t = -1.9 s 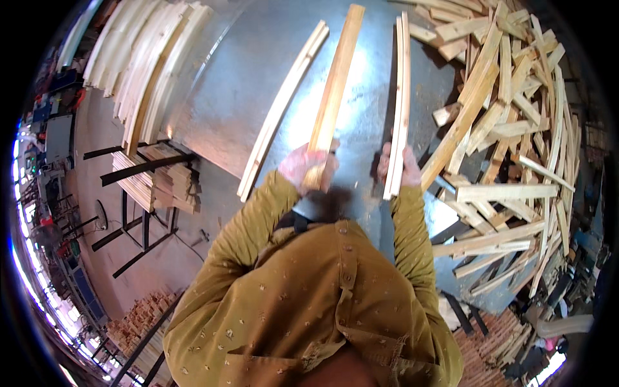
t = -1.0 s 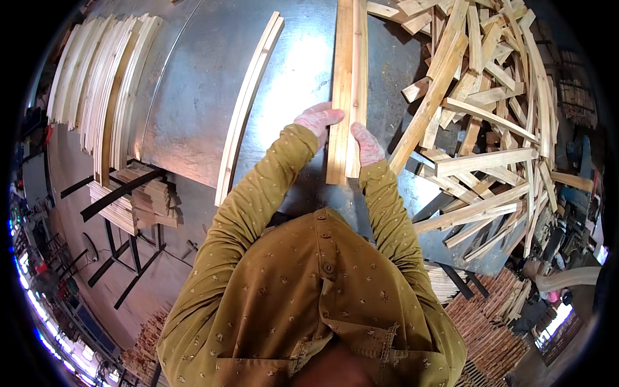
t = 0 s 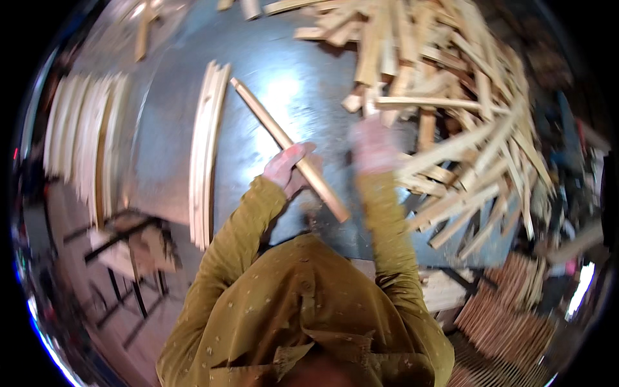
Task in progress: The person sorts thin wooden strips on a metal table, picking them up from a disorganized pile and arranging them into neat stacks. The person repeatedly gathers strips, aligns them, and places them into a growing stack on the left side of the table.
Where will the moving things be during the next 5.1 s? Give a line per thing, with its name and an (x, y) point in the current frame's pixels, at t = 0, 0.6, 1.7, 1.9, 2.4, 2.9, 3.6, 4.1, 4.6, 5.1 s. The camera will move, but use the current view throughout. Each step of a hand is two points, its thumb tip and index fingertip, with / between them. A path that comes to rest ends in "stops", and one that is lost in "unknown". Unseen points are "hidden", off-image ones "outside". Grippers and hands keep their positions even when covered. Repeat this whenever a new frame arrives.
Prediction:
golden wooden strip: (289, 148) (219, 137) hidden hidden hidden hidden hidden hidden hidden hidden
pale wooden strip: hidden (317, 141) (232, 141) hidden hidden hidden hidden hidden hidden hidden
yellowish knotted wooden strip: hidden hidden (285, 145) (258, 150) (215, 140) (109, 141) hidden hidden hidden hidden
pale wooden strip: hidden hidden (378, 60) (377, 85) (327, 34) hidden hidden hidden hidden hidden
pale wooden strip: hidden hidden hidden hidden hidden hidden (372, 69) (316, 113) (249, 142) (233, 151)
curved pale wooden strip: hidden hidden hidden hidden hidden hidden hidden (302, 130) (176, 126) (168, 129)
left hand: (295, 146)/(311, 147) (228, 174)/(215, 170) (266, 175)/(255, 152) (261, 146)/(253, 140) (224, 178)/(224, 163) (107, 166)/(98, 165) (262, 125)/(270, 117) (301, 144)/(294, 144) (177, 163)/(170, 159) (171, 180)/(166, 171)
right hand: (383, 125)/(372, 114) (280, 180)/(285, 177) (365, 105)/(369, 86) (363, 105)/(380, 88) (335, 77)/(345, 50) (383, 50)/(405, 41) (362, 86)/(348, 86) (330, 172)/(329, 170) (257, 236)/(255, 221) (447, 75)/(465, 70)

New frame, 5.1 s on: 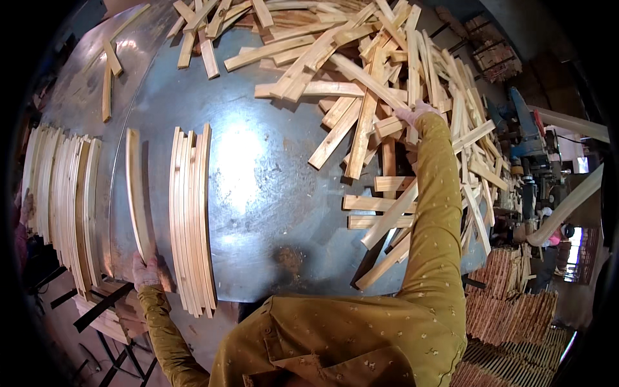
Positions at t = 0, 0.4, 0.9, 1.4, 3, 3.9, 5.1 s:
curved pale wooden strip: (137, 203) (138, 208) (144, 211) (138, 220) (54, 209) hidden hidden
pale wooden strip: (377, 87) (266, 194) (200, 223) hidden hidden hidden hidden
tan wooden strip: (368, 111) (368, 111) (372, 88) (305, 95) hidden hidden hidden
left hand: (150, 256)/(144, 247) (149, 248)/(141, 244) (156, 259)/(149, 250) (155, 261)/(148, 257) (64, 240)/(49, 236) (209, 253)/(172, 225) (235, 230)/(232, 233)
right hand: (397, 109)/(413, 98) (259, 221)/(266, 214) (359, 108)/(379, 92) (345, 127)/(347, 117) (282, 215)/(285, 204) (265, 129)/(290, 115) (282, 234)/(271, 233)

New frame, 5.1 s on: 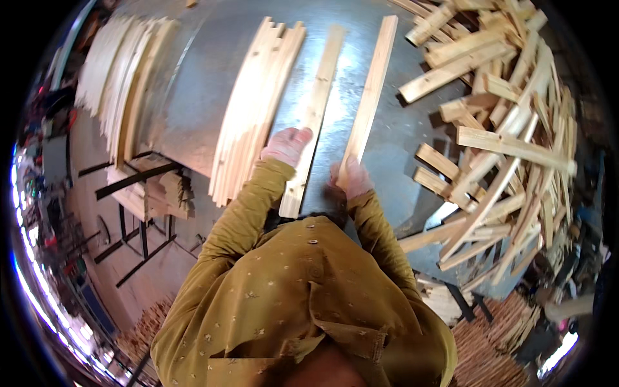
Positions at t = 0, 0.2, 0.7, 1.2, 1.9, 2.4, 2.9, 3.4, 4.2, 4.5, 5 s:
bundle of pale wooden strips: (251, 111) (251, 111) (270, 106) (233, 30) (172, 97) (157, 88) (175, 71) (161, 90) stops
pale knotted wooden strip: (313, 121) (290, 106) hidden hidden hidden hidden hidden hidden hidden hidden hidden
pale wooden strip: (368, 102) (309, 100) hidden hidden hidden hidden hidden hidden hidden hidden hidden
knotted wooden strip: hidden hidden hidden hidden hidden hidden hidden (478, 66) (359, 113) (340, 111) (326, 101)
tan wooden strip: hidden hidden hidden hidden hidden hidden hidden (521, 126) (473, 149) (318, 132) (301, 120)
left hand: (302, 129)/(297, 133) (282, 133)/(263, 123) (276, 86)/(265, 57) (199, 0)/outside (152, 114)/(144, 101) (136, 110)/(121, 101) (146, 98)/(132, 95) (235, 98)/(223, 76) (321, 198)/(323, 177) (323, 177)/(330, 161) (304, 166)/(305, 148)
right hand: (348, 155)/(336, 151) (282, 180)/(309, 163) (292, 79)/(313, 68) (287, 5)/(280, 14) (187, 127)/(214, 95) (167, 129)/(193, 97) (179, 107)/(181, 107) (419, 85)/(456, 94) (417, 160)/(446, 155) (382, 142)/(402, 126) (458, 127)/(485, 126)

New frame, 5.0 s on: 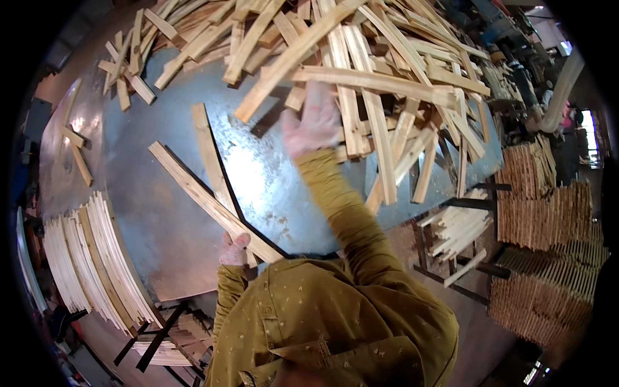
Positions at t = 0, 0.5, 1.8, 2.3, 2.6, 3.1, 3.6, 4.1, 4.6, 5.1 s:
knotted wooden strip: (217, 179) (184, 209) hidden hidden hidden hidden hidden hidden hidden hidden
tan wooden strip: (213, 207) (179, 206) (166, 215) (166, 215) (166, 215) (166, 215) (170, 207) (182, 218) (175, 236) (168, 209)
dark-streaked wooden strip: hidden (253, 177) (178, 215) (146, 230) (115, 261) hidden hidden hidden hidden hidden
pair of tan wooden strips: hidden hidden (188, 215) (213, 192) (210, 194) (132, 178) (191, 200) (194, 210) (191, 205) (206, 180)
left hand: (243, 234)/(235, 222) (217, 248)/(209, 247) (187, 259)/(165, 259) (162, 266)/(160, 257) (130, 284)/(128, 277) (140, 219)/(134, 213) (192, 250)/(185, 251) (197, 248)/(187, 244) (160, 247)/(180, 233) (196, 251)/(180, 243)
right hand: (289, 107)/(310, 80) (241, 173)/(251, 168) (193, 239)/(202, 206) (226, 209)/(231, 195) (224, 210)/(228, 196) (126, 165)/(132, 168) (193, 209)/(203, 172) (181, 200)/(184, 195) (184, 173)/(181, 191) (203, 183)/(210, 169)

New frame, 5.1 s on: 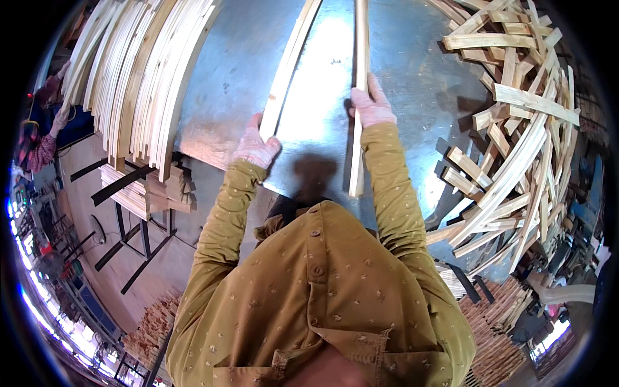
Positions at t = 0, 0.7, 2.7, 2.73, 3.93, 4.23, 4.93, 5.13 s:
tan wooden strip: (283, 73) (270, 77) (273, 102) stops
pair of tan wooden strips: (361, 92) (287, 79) (290, 111) stops
bunch of long wooden strips: hidden (517, 164) (479, 142) (469, 140) (366, 106) (340, 196) (361, 147) (364, 200)
pale wooden strip: hidden hidden hidden hidden (482, 103) (374, 141) hidden hidden
golden wooden strip: hidden hidden hidden hidden hidden hidden (425, 195) (391, 173)
left hand: (275, 137)/(261, 113) (263, 154)/(238, 125) (375, 151)/(363, 135) (388, 152)/(379, 136) (361, 157)/(356, 151) (322, 182)/(350, 165) (335, 180)/(346, 165) (330, 213)/(370, 202)
right hand: (354, 90)/(362, 82) (484, 155)/(519, 177) (476, 156)/(479, 127) (466, 154)/(466, 126) (462, 127)/(474, 118) (368, 163)/(352, 155) (456, 180)/(458, 175) (417, 146)/(407, 144)

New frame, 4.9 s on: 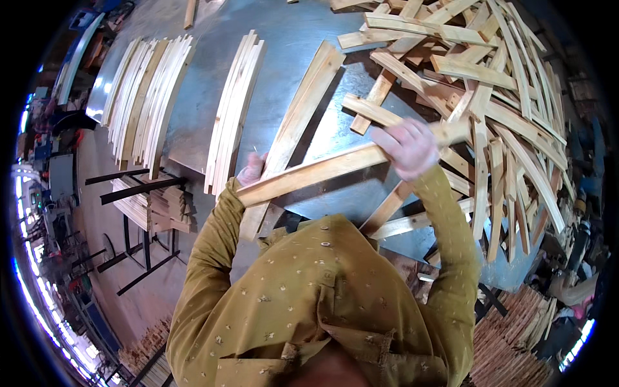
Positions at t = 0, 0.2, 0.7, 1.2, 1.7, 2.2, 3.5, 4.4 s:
bunch of long wooden strips: (290, 134) (288, 174) (283, 170) (241, 103) (169, 110) hidden hidden hidden
golden wooden strip: (348, 162) (312, 147) (293, 156) hidden hidden hidden hidden hidden
pale wooden strip: (401, 126) (401, 126) (410, 138) hidden hidden hidden hidden hidden
tan wooden strip: hidden hidden hidden hidden hidden (411, 126) (341, 173) (294, 161)
pale wooden strip: hidden hidden hidden hidden hidden hidden (424, 155) (301, 178)
left hand: (263, 160)/(285, 154) (251, 182)/(298, 178) (269, 202)/(300, 183) (245, 175)/(227, 142) (147, 130)/(133, 121) (229, 140)/(221, 115) (338, 153)/(341, 155) (290, 142)/(292, 141)
right hand: (387, 144)/(375, 130) (335, 119)/(319, 116) (384, 136)/(396, 112) (234, 95)/(232, 91) (295, 95)/(313, 79) (385, 121)/(398, 110) (404, 191)/(419, 180) (505, 209)/(518, 193)

